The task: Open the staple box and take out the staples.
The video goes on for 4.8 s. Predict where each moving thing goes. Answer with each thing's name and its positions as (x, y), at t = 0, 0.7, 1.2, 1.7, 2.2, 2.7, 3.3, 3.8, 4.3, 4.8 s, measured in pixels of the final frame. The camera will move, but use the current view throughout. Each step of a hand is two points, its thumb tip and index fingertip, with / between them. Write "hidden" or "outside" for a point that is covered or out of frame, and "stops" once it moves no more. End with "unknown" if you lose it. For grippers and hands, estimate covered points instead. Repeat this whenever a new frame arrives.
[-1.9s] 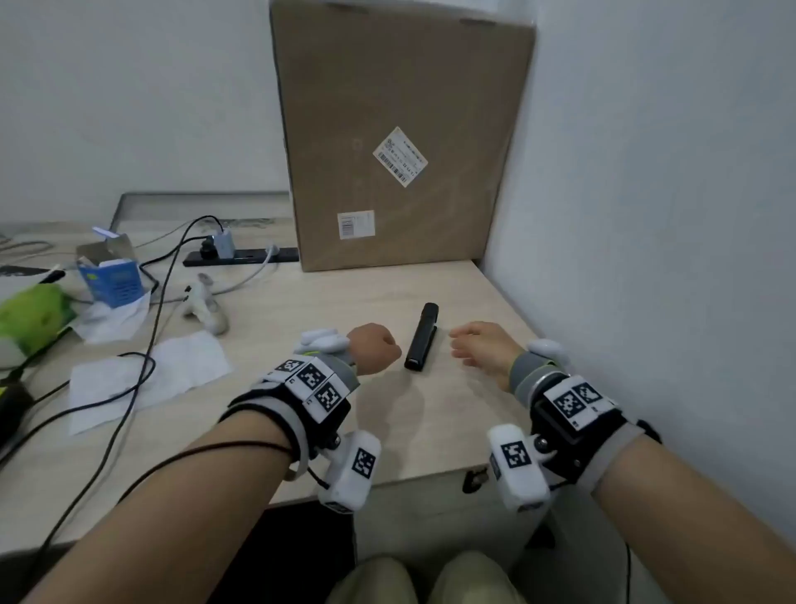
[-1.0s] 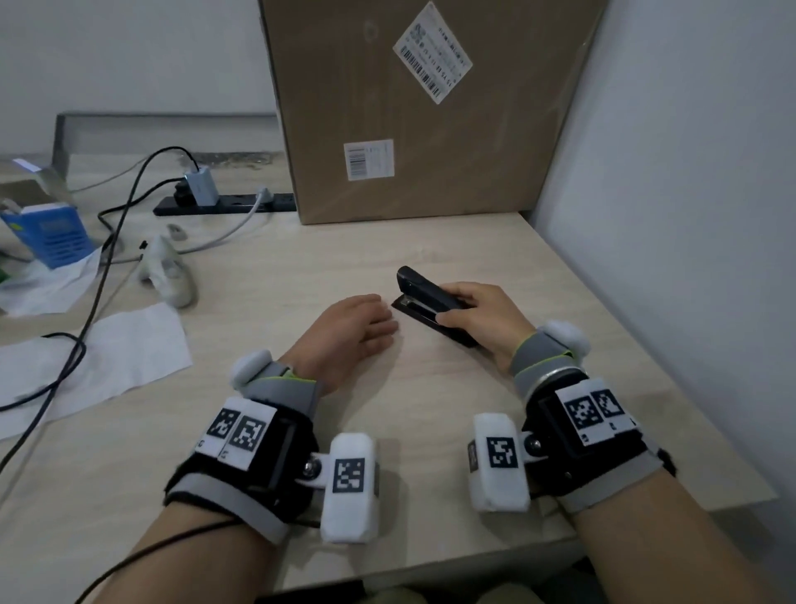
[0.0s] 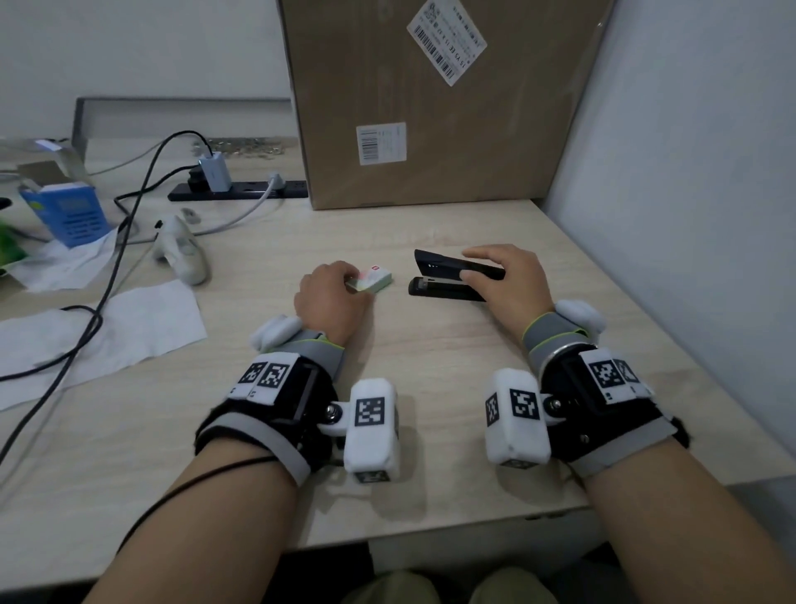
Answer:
small white and green staple box: (373, 280) (416, 261) (415, 277) (409, 271) (408, 267) (413, 287) (414, 290) (409, 290) (408, 293) (404, 296)
left hand: (367, 287)/(358, 273) (397, 265)/(393, 256) (402, 273)/(397, 279) (391, 267)/(390, 276) (391, 268)/(393, 271) (406, 278)/(416, 276) (415, 282)/(424, 287) (410, 282)/(418, 284) (410, 285)/(417, 290) (407, 287)/(410, 295)
right hand: (461, 271)/(457, 253) (427, 277)/(439, 254) (416, 299)/(421, 267) (423, 283)/(424, 254) (442, 263)/(431, 246) (446, 271)/(433, 268) (446, 263)/(437, 263) (440, 268)/(437, 254) (440, 273)/(432, 266) (437, 279)/(420, 269)

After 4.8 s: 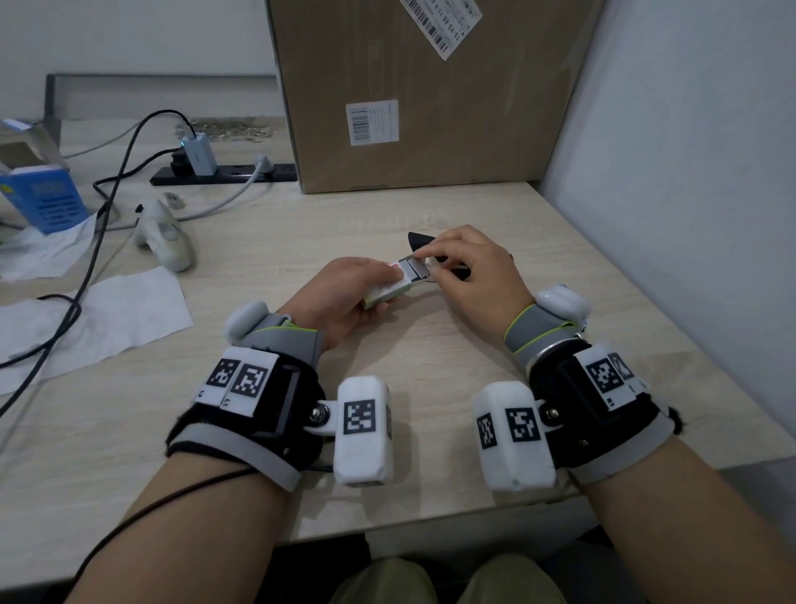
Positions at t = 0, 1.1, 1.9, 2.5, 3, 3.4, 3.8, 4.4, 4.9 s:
small white and green staple box: (398, 280) (366, 271) (389, 292) (388, 282) (374, 276) (386, 281) (379, 279) (376, 289) (377, 282)
short strip of staples: hidden (420, 273) (417, 308) stops
left hand: (401, 272)/(404, 279) (364, 264)/(366, 273) (397, 283)/(399, 290) (389, 274)/(392, 280) (374, 267)/(377, 275) (387, 269)/(395, 275) (380, 267)/(399, 264) (384, 276)/(407, 271) (385, 268)/(404, 264)
right hand: (432, 263)/(414, 252) (427, 284)/(429, 267) (422, 273)/(424, 275) (432, 263)/(435, 268) (432, 295)/(438, 296) (417, 283)/(412, 249) (413, 283)/(408, 260) (418, 287)/(415, 279) (416, 274)/(414, 252)

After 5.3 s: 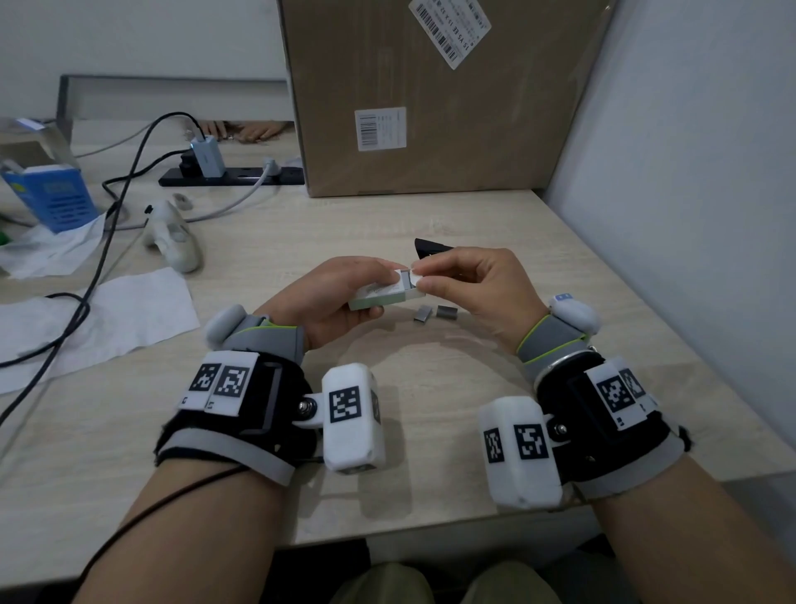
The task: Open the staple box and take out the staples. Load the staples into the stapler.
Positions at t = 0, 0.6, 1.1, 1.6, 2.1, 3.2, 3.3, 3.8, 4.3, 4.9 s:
black stapler: (432, 248) (432, 248) (432, 248) (432, 248) (432, 248) (458, 267) (456, 266) (464, 256) (485, 294) (470, 339)
small white and green staple box: (382, 291) (386, 300) (397, 284) (416, 272) (352, 264) (321, 278) stops
left hand: (396, 275)/(415, 274) (402, 279)/(418, 288) (392, 245)/(412, 266) (414, 252)/(447, 265) (342, 268)/(348, 279) (429, 310)/(432, 307) (412, 299)/(412, 298) (426, 304)/(425, 302) (435, 306)/(422, 289) (440, 330)/(423, 335)
right hand: (421, 283)/(416, 267) (416, 300)/(410, 281) (407, 304)/(405, 245) (402, 288)/(423, 231) (464, 246)/(475, 217) (467, 271)/(464, 254) (468, 272)/(464, 255) (468, 274)/(465, 256) (475, 304)/(468, 287) (425, 326)/(419, 305)

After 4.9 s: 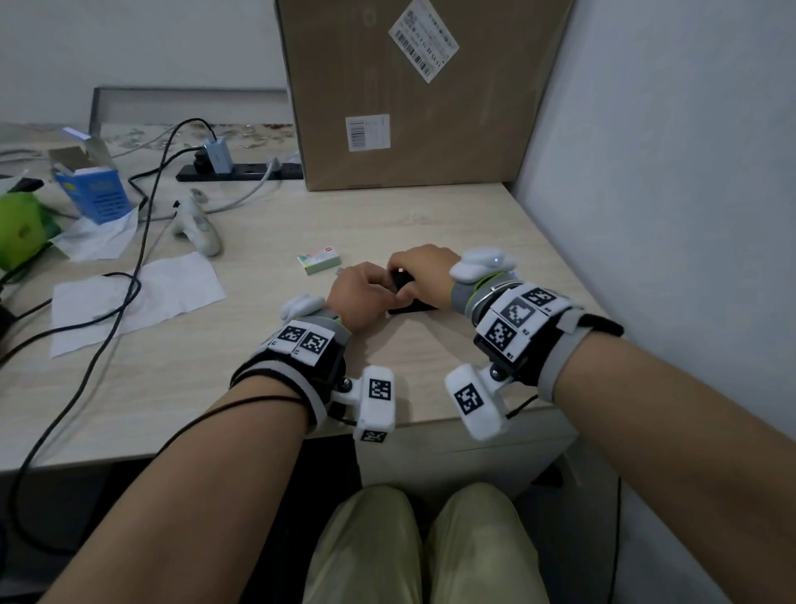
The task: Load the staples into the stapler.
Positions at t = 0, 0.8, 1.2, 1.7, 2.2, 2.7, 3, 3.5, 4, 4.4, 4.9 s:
black stapler: (408, 291) (457, 287) (448, 299) (424, 306) (414, 303) (406, 298) (383, 296) (372, 292) (385, 291) (404, 288) (397, 298)
short strip of staples: (370, 272) (370, 272) (370, 272) (370, 272) (370, 272) (370, 272) (370, 272) hidden hidden hidden (389, 293)
left hand: (410, 298)/(396, 301) (403, 293)/(394, 283) (383, 299)/(373, 288) (358, 309)/(349, 302) (355, 315)/(345, 313) (363, 309)/(352, 306) (358, 306)/(350, 301) (358, 305)/(349, 299) (358, 303)/(350, 297) (357, 298)/(349, 297) (373, 315)/(360, 315)
right hand: (398, 295)/(395, 279) (496, 221)/(493, 214) (523, 257)/(525, 252) (502, 274)/(500, 266) (484, 277)/(476, 270) (413, 265)/(411, 255) (369, 270)/(370, 256) (366, 282)/(376, 280) (377, 245)/(378, 239) (460, 252)/(458, 247) (389, 296)/(385, 282)

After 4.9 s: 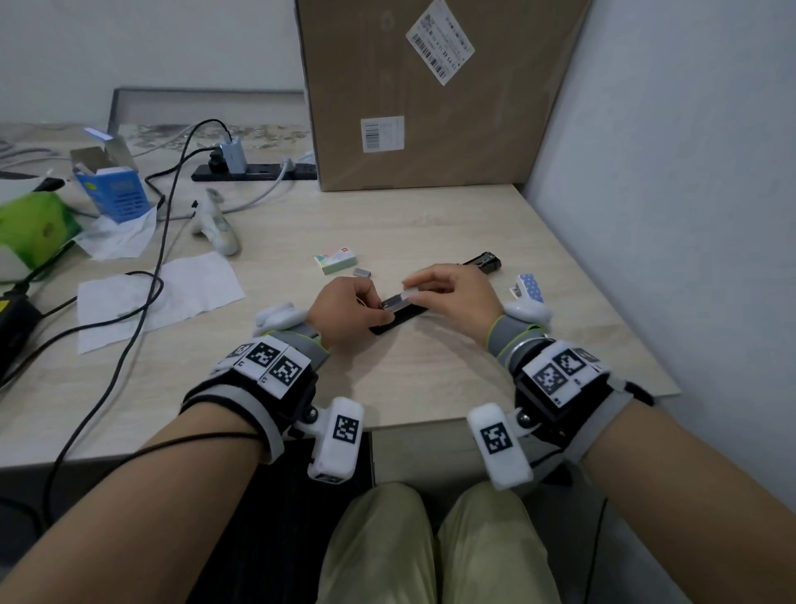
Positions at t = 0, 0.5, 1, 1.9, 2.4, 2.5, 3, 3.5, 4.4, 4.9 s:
black stapler: (420, 299) (410, 303) (411, 302) (426, 290) (436, 288) (435, 289) (442, 286) (408, 294) (410, 302) (406, 304)
short strip of staples: (409, 294) (397, 297) (392, 299) hidden hidden hidden hidden hidden hidden hidden
left hand: (391, 315)/(379, 315) (389, 315)/(378, 313) (388, 314)/(377, 313) (383, 311)/(371, 307) (378, 308)/(369, 306) (379, 308)/(369, 306) (379, 304)/(371, 300) (382, 307)/(375, 301) (372, 319)/(370, 300) (372, 318)/(370, 300)
right hand: (408, 297)/(404, 283) (400, 294)/(396, 291) (399, 296)/(394, 292) (452, 256)/(450, 243) (492, 290)/(482, 260) (494, 285)/(486, 268) (482, 248)/(477, 218) (389, 289)/(381, 269) (388, 305)/(391, 289) (387, 309)/(389, 293)

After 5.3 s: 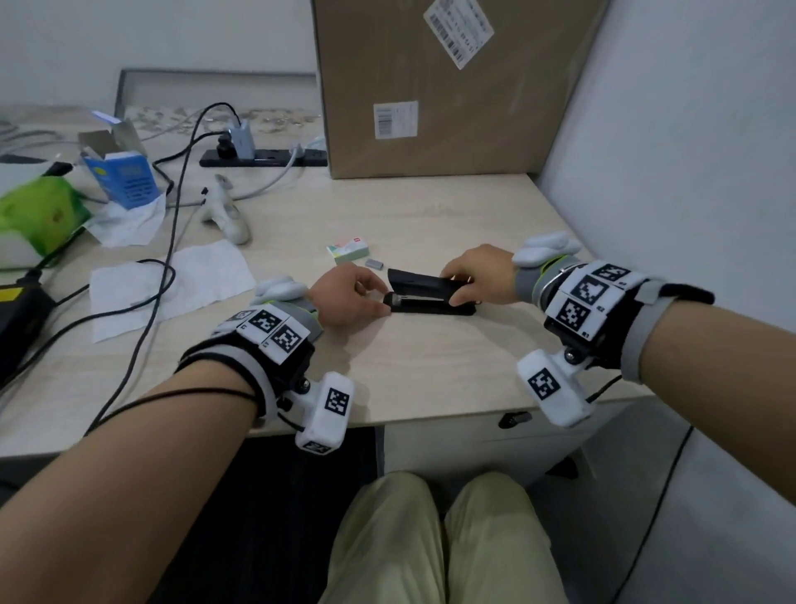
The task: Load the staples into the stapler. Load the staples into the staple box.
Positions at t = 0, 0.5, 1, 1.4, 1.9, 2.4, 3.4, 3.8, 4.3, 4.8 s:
black stapler: (429, 293) (456, 242) stops
short strip of staples: (374, 264) (377, 264) (377, 264) (386, 274) (407, 303) hidden hidden hidden hidden hidden
blue and white mini stapler: (545, 292) (545, 292) (545, 292) (545, 292) (508, 291) (433, 316) (428, 317) (443, 314) (451, 317) (453, 314)
left hand: (392, 306)/(390, 293) (376, 268)/(376, 259) (375, 266)/(380, 255) (388, 274)/(382, 273) (410, 304)/(401, 301) (414, 312)/(407, 300) (430, 326)/(417, 317) (432, 324)/(422, 312) (428, 317)/(419, 303) (427, 322)/(420, 309)
right hand: (449, 299)/(443, 288) (462, 239)/(480, 247) (449, 223)/(479, 248) (524, 269)/(545, 266) (495, 306)/(506, 301) (429, 328)/(430, 311) (423, 321)/(434, 312) (438, 308)/(447, 298) (474, 320)/(480, 309) (474, 317)/(473, 303)

